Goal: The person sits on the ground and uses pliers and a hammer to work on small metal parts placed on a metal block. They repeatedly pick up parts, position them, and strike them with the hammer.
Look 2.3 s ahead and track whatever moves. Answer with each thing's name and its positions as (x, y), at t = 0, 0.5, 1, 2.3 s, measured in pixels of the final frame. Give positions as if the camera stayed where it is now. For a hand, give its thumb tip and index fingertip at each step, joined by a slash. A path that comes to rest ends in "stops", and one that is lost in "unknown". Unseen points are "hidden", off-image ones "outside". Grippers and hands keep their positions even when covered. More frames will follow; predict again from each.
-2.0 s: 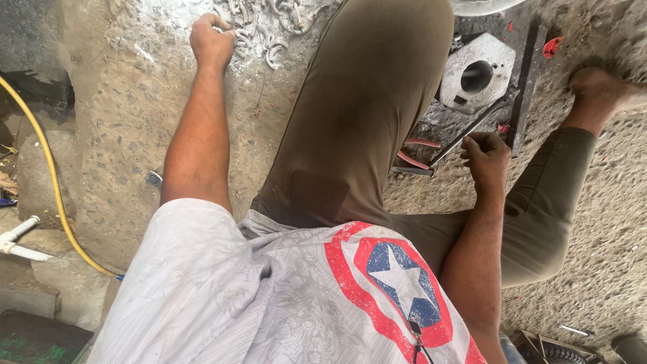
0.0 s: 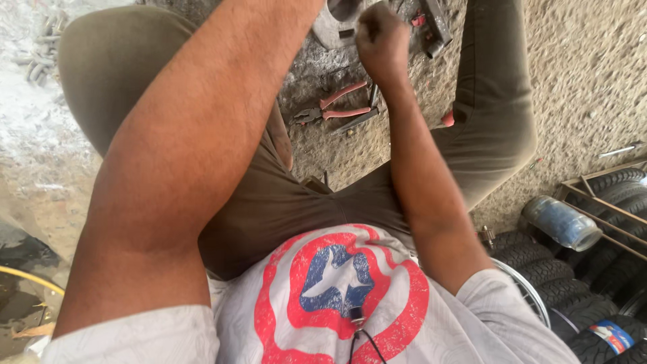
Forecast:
metal-handled hammer: (368, 22) (356, 28) outside (353, 27)

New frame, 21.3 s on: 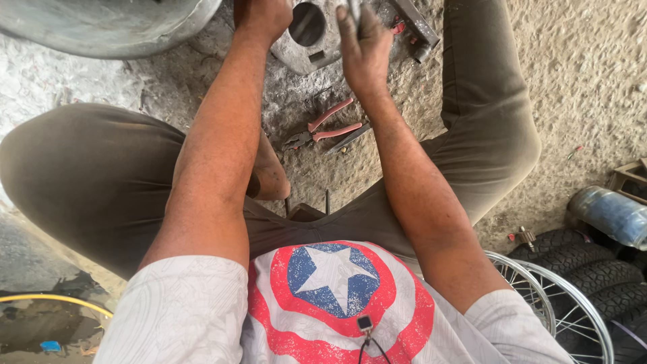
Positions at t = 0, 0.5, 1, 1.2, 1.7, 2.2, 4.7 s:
metal-handled hammer: (354, 10) (330, 20) (336, 17) (340, 15) (350, 18) (358, 103) (370, 26)
right hand: (337, 6)/(334, 17) (322, 30)/(324, 50) (324, 23)/(327, 41) (331, 19)/(333, 40) (338, 19)/(337, 37) outside (361, 35)/(365, 48)

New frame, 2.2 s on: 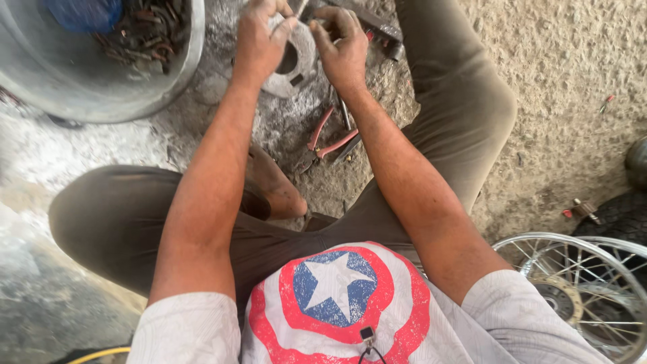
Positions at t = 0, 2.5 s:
metal-handled hammer: (343, 107) (339, 41)
right hand: (311, 21)/(318, 13) (334, 51)/(341, 61)

